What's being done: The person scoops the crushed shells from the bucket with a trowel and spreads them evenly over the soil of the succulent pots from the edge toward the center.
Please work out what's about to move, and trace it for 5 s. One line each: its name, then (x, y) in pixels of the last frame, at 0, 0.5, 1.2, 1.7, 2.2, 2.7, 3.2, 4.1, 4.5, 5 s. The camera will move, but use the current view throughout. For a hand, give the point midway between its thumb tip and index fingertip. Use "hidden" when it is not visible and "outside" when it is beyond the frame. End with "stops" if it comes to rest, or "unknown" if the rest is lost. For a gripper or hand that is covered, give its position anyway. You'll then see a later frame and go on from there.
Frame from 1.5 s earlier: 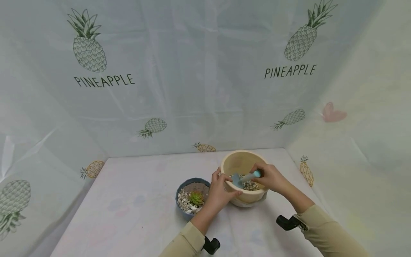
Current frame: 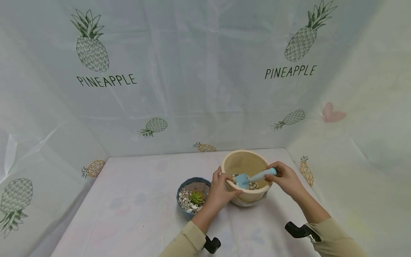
light blue plastic trowel: (252, 178) (254, 177) (255, 172) (248, 173) (225, 182) (219, 190) (215, 190) (212, 191) (212, 191) (209, 193)
left hand: (239, 189) (239, 187) (224, 182) (201, 182) (181, 188) (179, 187) (187, 193) (188, 195) (188, 198) (187, 201)
right hand: (269, 174) (274, 173) (279, 169) (273, 169) (250, 179) (244, 189) (239, 189) (234, 189) (233, 189) (230, 189)

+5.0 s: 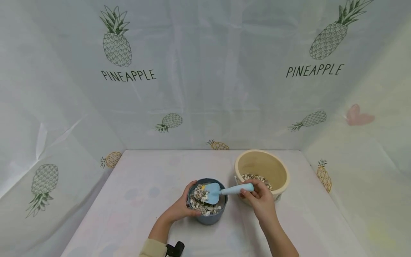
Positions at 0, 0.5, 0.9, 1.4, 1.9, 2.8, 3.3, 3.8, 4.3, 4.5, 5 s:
light blue plastic trowel: (223, 191) (220, 193) (217, 194) (215, 191) (212, 188) (212, 183) (212, 183) (214, 184) (219, 180) (225, 177) (253, 168)
left hand: (199, 198) (197, 201) (198, 201) (200, 200) (199, 200) (199, 200) (199, 200) (199, 200) (199, 198) (198, 192) (221, 178)
right hand: (245, 189) (240, 188) (236, 188) (231, 184) (226, 179) (222, 173) (222, 172) (223, 172) (231, 169) (240, 167) (272, 161)

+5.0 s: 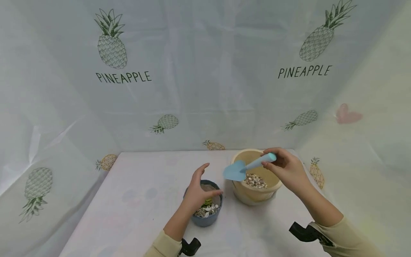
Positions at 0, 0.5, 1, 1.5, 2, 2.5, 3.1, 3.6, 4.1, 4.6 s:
light blue plastic trowel: (248, 166) (268, 164) (266, 172) (269, 175) (270, 176) (269, 177) (268, 178) (263, 180) (260, 181) (258, 177)
left hand: (217, 177) (244, 183) (251, 185) (246, 186) (239, 180) (237, 177) unknown
right hand: (266, 159) (285, 159) (279, 169) (278, 170) (277, 170) (277, 172) (278, 171) (274, 174) stops

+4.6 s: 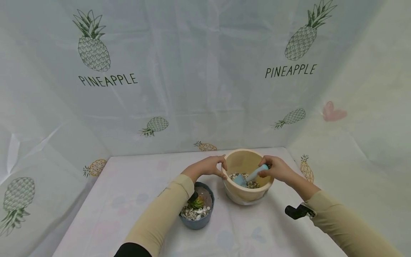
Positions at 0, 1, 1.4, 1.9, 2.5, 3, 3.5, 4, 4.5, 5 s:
light blue plastic trowel: (249, 177) (251, 173) (254, 172) (256, 170) (244, 171) (229, 178) (222, 180) (219, 181) (217, 183) (215, 184)
left hand: (228, 177) (229, 175) (225, 173) (212, 176) (196, 190) (185, 200) stops
right hand: (262, 173) (272, 169) (277, 168) (279, 164) (268, 164) (252, 171) (245, 172) (241, 173) (237, 176) (235, 176)

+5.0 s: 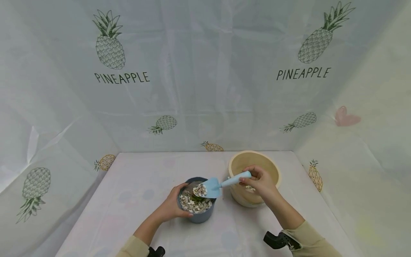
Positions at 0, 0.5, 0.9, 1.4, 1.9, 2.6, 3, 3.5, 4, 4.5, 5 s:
light blue plastic trowel: (222, 184) (215, 185) (208, 187) (204, 188) (202, 187) (199, 182) (199, 182) (201, 182) (201, 181) (201, 179) (219, 171)
left hand: (190, 201) (190, 202) (188, 204) (188, 199) (188, 199) (187, 197) (188, 197) (188, 197) (188, 197) (188, 197) (196, 184)
right hand: (243, 178) (235, 178) (226, 179) (219, 181) (214, 179) (209, 175) (208, 173) (208, 173) (207, 172) (208, 172) (232, 168)

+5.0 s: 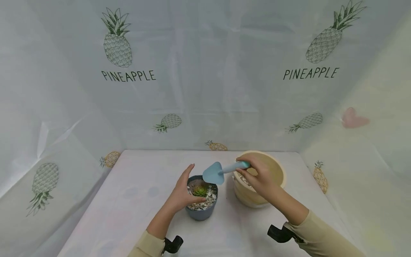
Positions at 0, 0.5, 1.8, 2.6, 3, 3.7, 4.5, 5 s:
light blue plastic trowel: (225, 170) (254, 162) (270, 179) (263, 181) (261, 182) (259, 177) (263, 176) (265, 176)
left hand: (201, 183) (234, 179) (245, 180) (245, 180) (245, 180) (245, 181) (244, 181) (235, 175)
right hand: (238, 167) (270, 162) (276, 174) (269, 176) (268, 176) (273, 173) (284, 175) (288, 176)

